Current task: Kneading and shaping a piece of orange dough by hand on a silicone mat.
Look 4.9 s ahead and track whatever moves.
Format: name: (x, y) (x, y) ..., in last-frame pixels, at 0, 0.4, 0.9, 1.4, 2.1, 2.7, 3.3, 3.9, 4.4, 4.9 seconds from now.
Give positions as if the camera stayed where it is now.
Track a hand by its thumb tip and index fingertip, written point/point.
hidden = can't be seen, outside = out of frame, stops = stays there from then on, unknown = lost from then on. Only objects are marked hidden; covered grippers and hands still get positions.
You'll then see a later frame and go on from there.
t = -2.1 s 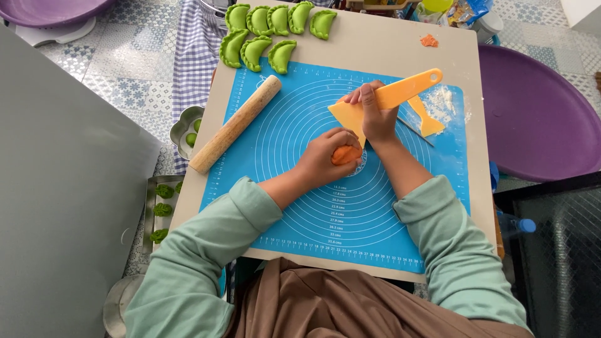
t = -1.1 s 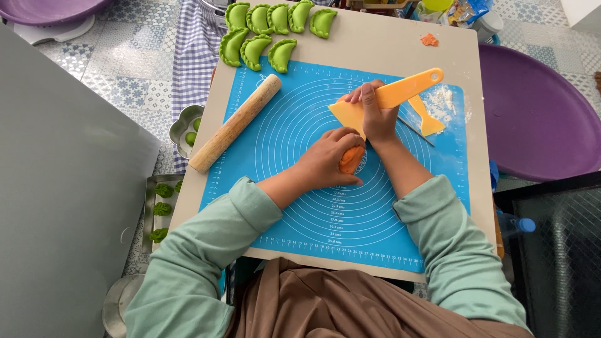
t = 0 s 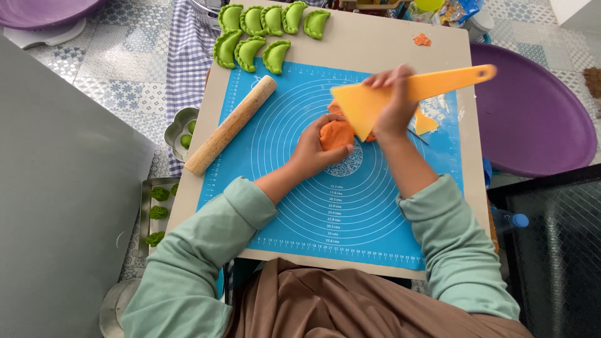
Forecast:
large yellow-orange plastic scraper: (399, 95) (475, 41) (437, 82) (442, 89) stops
smaller orange dough ball: (336, 136) (331, 136) (332, 137) (327, 138) (330, 140) (346, 152) (329, 139) (318, 131) (319, 132) (323, 139)
larger orange dough lump: (352, 120) (352, 120) (352, 120) (352, 120) (352, 120) (352, 120) (352, 120) (355, 103) (399, 86) (362, 109)
left hand: (353, 147)/(342, 118) (338, 127)/(341, 115) (335, 130)/(342, 115) (333, 128)/(332, 109) (319, 119)/(327, 106) (336, 144)/(329, 101) (337, 127)/(338, 104) (310, 107)/(319, 112) (308, 107)/(322, 113) (316, 115)/(320, 118)
right hand: (404, 69)/(389, 89) (442, 32)/(479, 15) (416, 72)/(428, 73) (322, 128)/(322, 111) (317, 165)/(317, 119) (337, 137)/(342, 139) (393, 115)/(358, 77) (344, 106)/(348, 83) (412, 75)/(418, 58) (377, 89)/(354, 93)

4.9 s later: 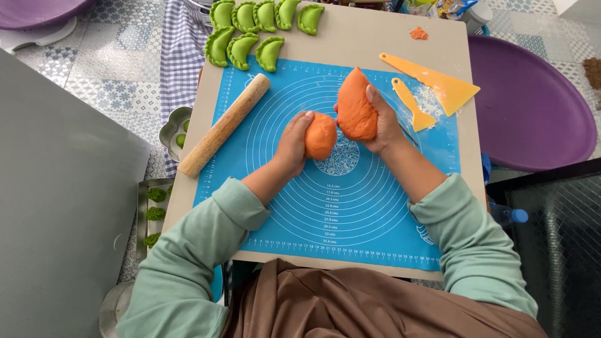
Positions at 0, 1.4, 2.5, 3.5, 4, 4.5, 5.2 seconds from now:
smaller orange dough ball: (319, 136) (318, 123) (315, 117) (305, 114) stops
larger orange dough lump: (357, 106) (354, 110) (355, 110) (329, 145) (330, 150) (339, 140) (333, 159)
left hand: (311, 111)/(315, 115) (335, 136)/(317, 96) (326, 131)/(315, 90) (354, 165)/(332, 113) (320, 132)/(335, 130) (352, 159)/(364, 121) (344, 145)/(337, 142)
right hand: (373, 85)/(350, 89) (366, 86)/(345, 91) (370, 86)/(348, 93) (359, 158)/(348, 123) (365, 158)/(335, 113) (365, 119)/(320, 111) (371, 115)/(310, 123)

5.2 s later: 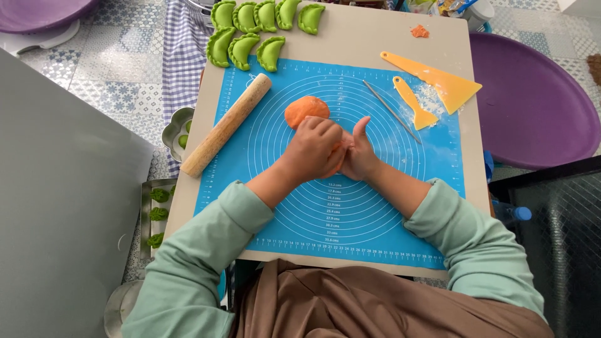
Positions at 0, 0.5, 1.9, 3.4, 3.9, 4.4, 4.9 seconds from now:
larger orange dough lump: (333, 158) (340, 149) (326, 165) (339, 168) (339, 164) (344, 166) (344, 173)
left hand: (345, 145)/(338, 141) (369, 182)/(358, 126) (320, 136)/(327, 110) (358, 178)/(349, 164) (359, 196)/(321, 107) (359, 195)/(324, 118) (361, 191)/(342, 107)
right hand: (372, 115)/(310, 123) (353, 115)/(314, 125) (310, 205)/(303, 177) (366, 143)/(317, 127) (360, 166)/(314, 137) (344, 149)/(336, 160) (364, 212)/(326, 165)

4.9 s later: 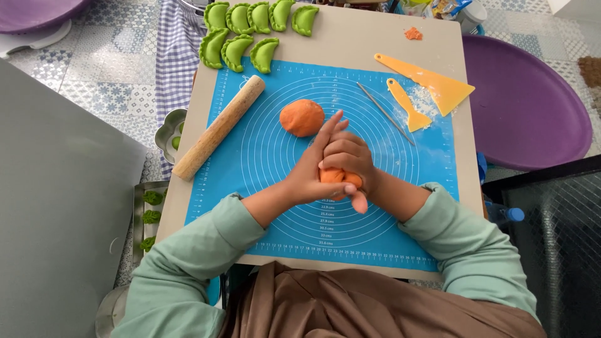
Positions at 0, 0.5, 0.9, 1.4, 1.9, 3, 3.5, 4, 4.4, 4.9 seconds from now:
larger orange dough lump: (339, 176) (334, 170) (326, 168) (327, 180) (337, 177) (328, 168) (331, 153) (365, 132) (349, 147) (342, 146)
left hand: (356, 193)/(337, 110) (345, 161)/(344, 155) (333, 154)/(335, 150) (299, 168)/(322, 118) (319, 175)/(333, 116) (344, 156)/(341, 151) (311, 185)/(306, 114) (318, 141)/(304, 98) (273, 109)/(278, 85) (300, 116)/(294, 93)
right hand: (359, 215)/(321, 168) (351, 211)/(316, 135) (356, 215)/(341, 140) (322, 216)/(303, 176) (339, 177)/(342, 188) (375, 155)/(327, 108) (329, 184)/(316, 144) (384, 98)/(378, 117) (334, 127)/(351, 140) (328, 145)/(338, 139)

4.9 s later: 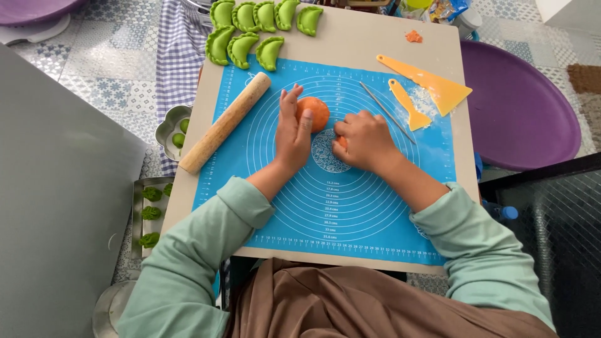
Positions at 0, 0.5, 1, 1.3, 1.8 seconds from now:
larger orange dough lump: (346, 144) (381, 124) (342, 164) (344, 169) (343, 163)
left hand: (307, 112)/(302, 89) (348, 150)/(351, 119) (349, 186)/(346, 117) (360, 192)/(350, 114) (354, 154)/(357, 144)
right hand: (333, 142)/(342, 137) (393, 101)/(386, 111) (360, 172)/(339, 157) (370, 203)/(336, 163) (360, 191)/(340, 139)

